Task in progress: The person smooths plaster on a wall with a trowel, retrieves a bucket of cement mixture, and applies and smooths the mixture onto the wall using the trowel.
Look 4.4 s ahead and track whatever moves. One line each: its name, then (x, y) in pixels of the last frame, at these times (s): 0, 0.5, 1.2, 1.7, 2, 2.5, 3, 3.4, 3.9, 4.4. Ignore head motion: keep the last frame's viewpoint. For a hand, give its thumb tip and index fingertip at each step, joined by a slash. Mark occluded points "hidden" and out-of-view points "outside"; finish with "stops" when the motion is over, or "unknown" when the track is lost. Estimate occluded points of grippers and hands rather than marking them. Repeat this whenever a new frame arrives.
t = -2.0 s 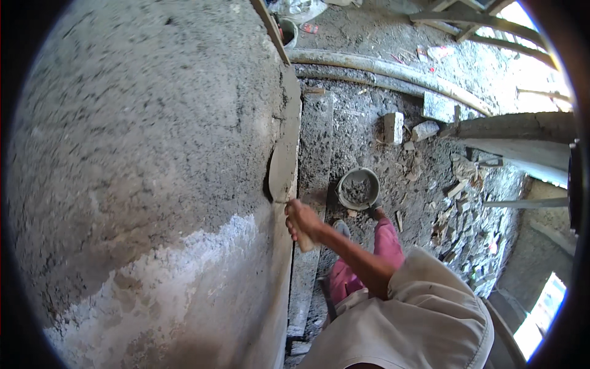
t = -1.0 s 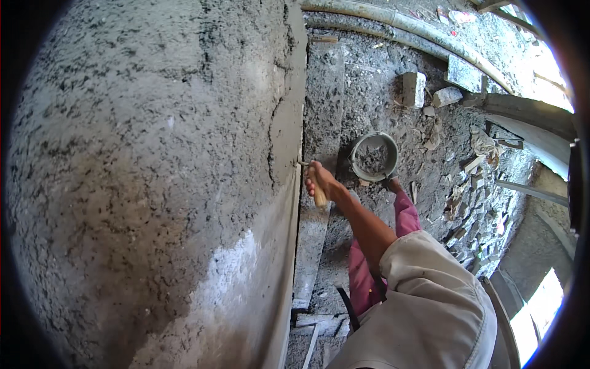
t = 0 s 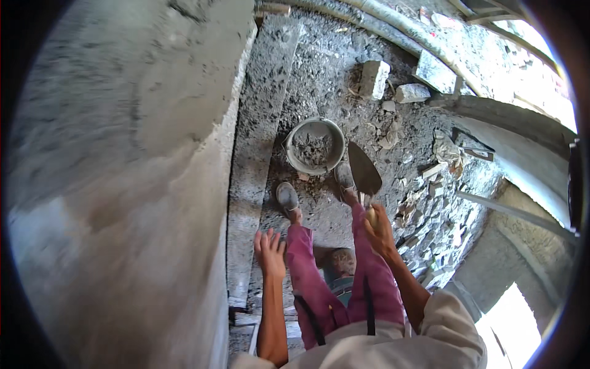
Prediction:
pointed steel trowel with wooden handle: (365, 177) (365, 197) (374, 190) (361, 243) (344, 249) (433, 217) (129, 72) (226, 76) (207, 69) (171, 181)
grey-green bucket of cement mix: (314, 147) (307, 146) (337, 191) (430, 315) (394, 305) (278, 280) (232, 301) (225, 298) (236, 270) (221, 294)
left hand: (260, 238)/(258, 232) (302, 166)/(296, 169) (291, 220)/(278, 216) (317, 293)/(301, 276) (297, 273)/(279, 251) (237, 262)/(223, 242) (233, 293)/(220, 274) (230, 295)/(214, 277) (250, 300)/(232, 283) (221, 276)/(204, 255)
right hand: (359, 221)/(367, 208) (362, 232)/(368, 224) (392, 220)/(393, 206) (392, 256)/(383, 238) (382, 281)/(379, 260) (423, 295)/(403, 282) (127, 154)/(154, 118) (237, 137)/(250, 137) (215, 82)/(201, 104) (257, 266)/(251, 249)

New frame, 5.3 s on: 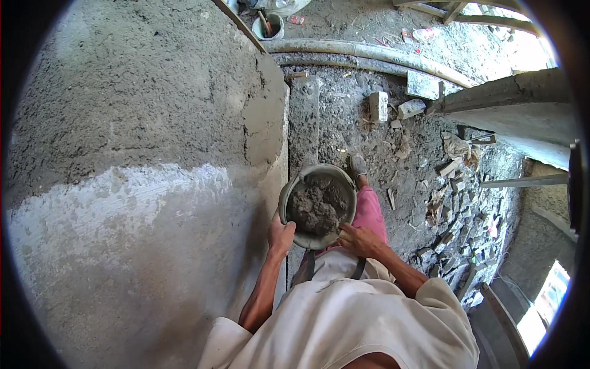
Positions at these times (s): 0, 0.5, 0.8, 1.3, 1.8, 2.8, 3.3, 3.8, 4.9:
pointed steel trowel with wooden handle: (324, 217) (317, 191) (397, 102) (252, 92) (333, 146) (372, 98) (237, 59) (281, 72) (273, 80)
grey-green bucket of cement mix: (317, 207) (296, 181) (286, 190) (306, 205) (302, 162) (293, 171) (299, 188) (301, 183) (305, 186)
left hand: (289, 225)/(286, 209) (284, 211)/(272, 200) (276, 221)/(261, 208) (291, 233)/(279, 222) (285, 190)/(272, 176) (278, 199)/(266, 185) (283, 220)/(268, 210) (292, 212)/(275, 204) (299, 216)/(282, 210)
right hand: (340, 244)/(338, 229) (339, 220)/(336, 225) (375, 139)/(376, 137) (252, 146)/(262, 131) (353, 172)/(355, 165) (369, 139)/(369, 138) (229, 100)/(240, 91) (288, 79)/(278, 87) (277, 86)/(272, 96)

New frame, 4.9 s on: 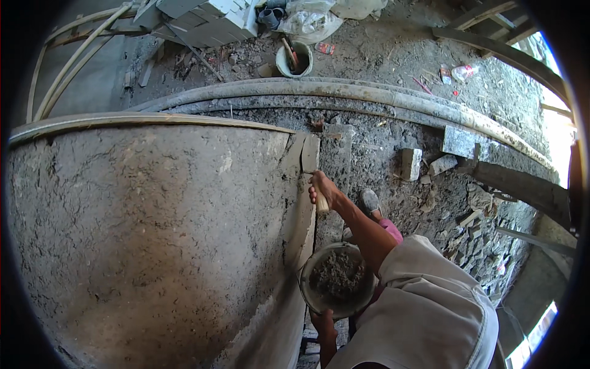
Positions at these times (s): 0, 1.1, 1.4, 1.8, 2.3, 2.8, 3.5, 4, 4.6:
pointed steel trowel with wooden handle: (310, 162) (389, 293) (367, 293) (345, 318) (354, 318) (425, 206) (322, 188) (281, 171) (365, 267)
grey-green bucket of cement mix: (337, 280) (339, 279) (345, 299) (347, 305) (340, 286) (323, 280) (334, 282) (329, 277) (335, 273)
left hand: (331, 310)/(316, 299) (319, 302)/(308, 286) (327, 312)/(317, 295) (324, 321)/(320, 307) (322, 309)/(313, 292) (312, 308)/(297, 294) (329, 313)/(314, 302) (324, 309)/(308, 297) (318, 300)/(303, 283)
right hand: (315, 172)/(309, 183) (398, 312)/(400, 302) (375, 307)/(377, 296) (360, 331)/(360, 325) (373, 332)/(364, 331) (375, 233)/(385, 227) (333, 198)/(322, 209) (287, 185)/(279, 204) (385, 299)/(388, 285)

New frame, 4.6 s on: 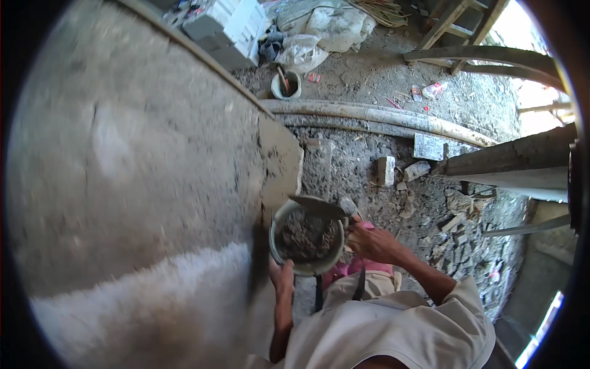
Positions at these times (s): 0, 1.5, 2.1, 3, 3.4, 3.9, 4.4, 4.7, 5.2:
pointed steel trowel with wooden handle: (327, 209) (369, 261) (247, 240) (257, 262) (382, 224) (286, 217) (337, 255) (335, 276) (357, 264)
grey-green bucket of cement mix: (307, 236) (299, 267) (294, 298) (293, 296) (293, 291) (297, 286) (306, 272) (338, 270) (344, 248)
left hand: (290, 262)/(277, 246) (286, 291)/(275, 277) (283, 320)/(273, 309) (281, 318)/(271, 308) (282, 313)/(272, 301) (284, 304)/(271, 294) (291, 288)/(280, 271) (314, 285)/(305, 262) (327, 274)/(319, 260)
right hand: (351, 244)/(353, 232) (361, 293)/(360, 289) (249, 286)/(254, 272) (261, 289)/(264, 286) (359, 246)/(360, 243) (274, 267)/(280, 256) (351, 277)/(355, 270) (354, 286)/(355, 283) (376, 280)/(378, 279)

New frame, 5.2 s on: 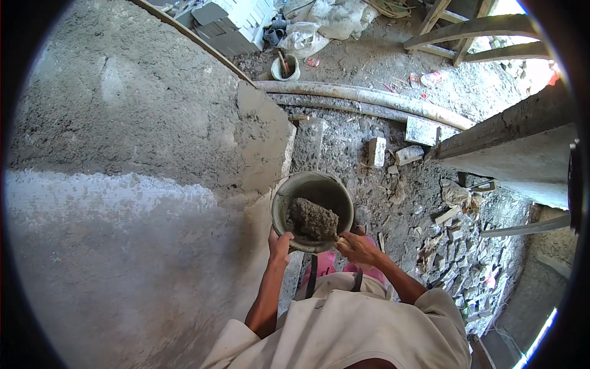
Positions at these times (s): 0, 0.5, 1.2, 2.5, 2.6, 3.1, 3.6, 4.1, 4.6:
pointed steel trowel with wooden handle: (318, 224) (392, 159) (283, 227) (275, 234) (277, 231) (375, 147) (258, 115) (273, 171) (244, 166)
grey-green bucket of cement mix: (312, 211) (280, 239) (267, 236) (277, 219) (275, 216) (274, 228) (275, 241) (286, 247) (273, 247)
left hand: (291, 235)/(285, 221) (264, 261)/(257, 247) (249, 251)/(244, 238) (250, 227)/(249, 209) (249, 223)/(247, 205) (258, 238)/(248, 235) (259, 256)/(254, 255) (272, 266)/(266, 267) (261, 263)/(256, 264)
right hand: (337, 245)/(341, 246) (342, 187)/(351, 182) (301, 255)/(306, 243) (289, 258)/(294, 258) (292, 254)/(295, 256) (342, 177)/(348, 175) (242, 158)/(251, 150) (273, 145)/(267, 156) (249, 180)/(246, 193)

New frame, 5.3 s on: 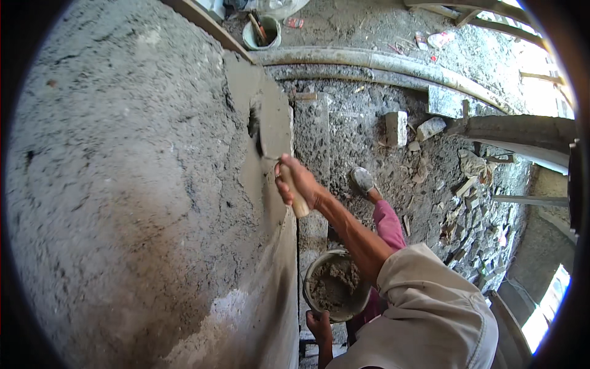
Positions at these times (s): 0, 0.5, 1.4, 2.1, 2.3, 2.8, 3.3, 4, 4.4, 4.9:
pointed steel trowel with wooden handle: (269, 143) (236, 196) (232, 236) (406, 311) (436, 291) (412, 337) (405, 339) (333, 267) (291, 220) (247, 296)
grey-green bucket of cement mix: (336, 285) (327, 281) (328, 292) (376, 333) (404, 356) (428, 346) (348, 318) (320, 331) (313, 318) (320, 318)
left hand: (326, 311)/(320, 315) (317, 307)/(311, 309) (315, 306)/(307, 306) (351, 342)/(334, 346) (405, 355)/(385, 364) (412, 353)/(393, 363) (316, 331)/(311, 337) (295, 341)/(290, 347) (294, 334)/(293, 342) (298, 332)/(297, 330)
right hand: (285, 154)/(277, 174) (271, 219)/(275, 241) (271, 253)/(269, 265) (418, 330)/(422, 317) (440, 315)/(445, 303) (430, 343)/(427, 339) (413, 356)/(404, 349) (250, 365)/(249, 346) (316, 238)/(304, 247) (270, 322)/(263, 328)

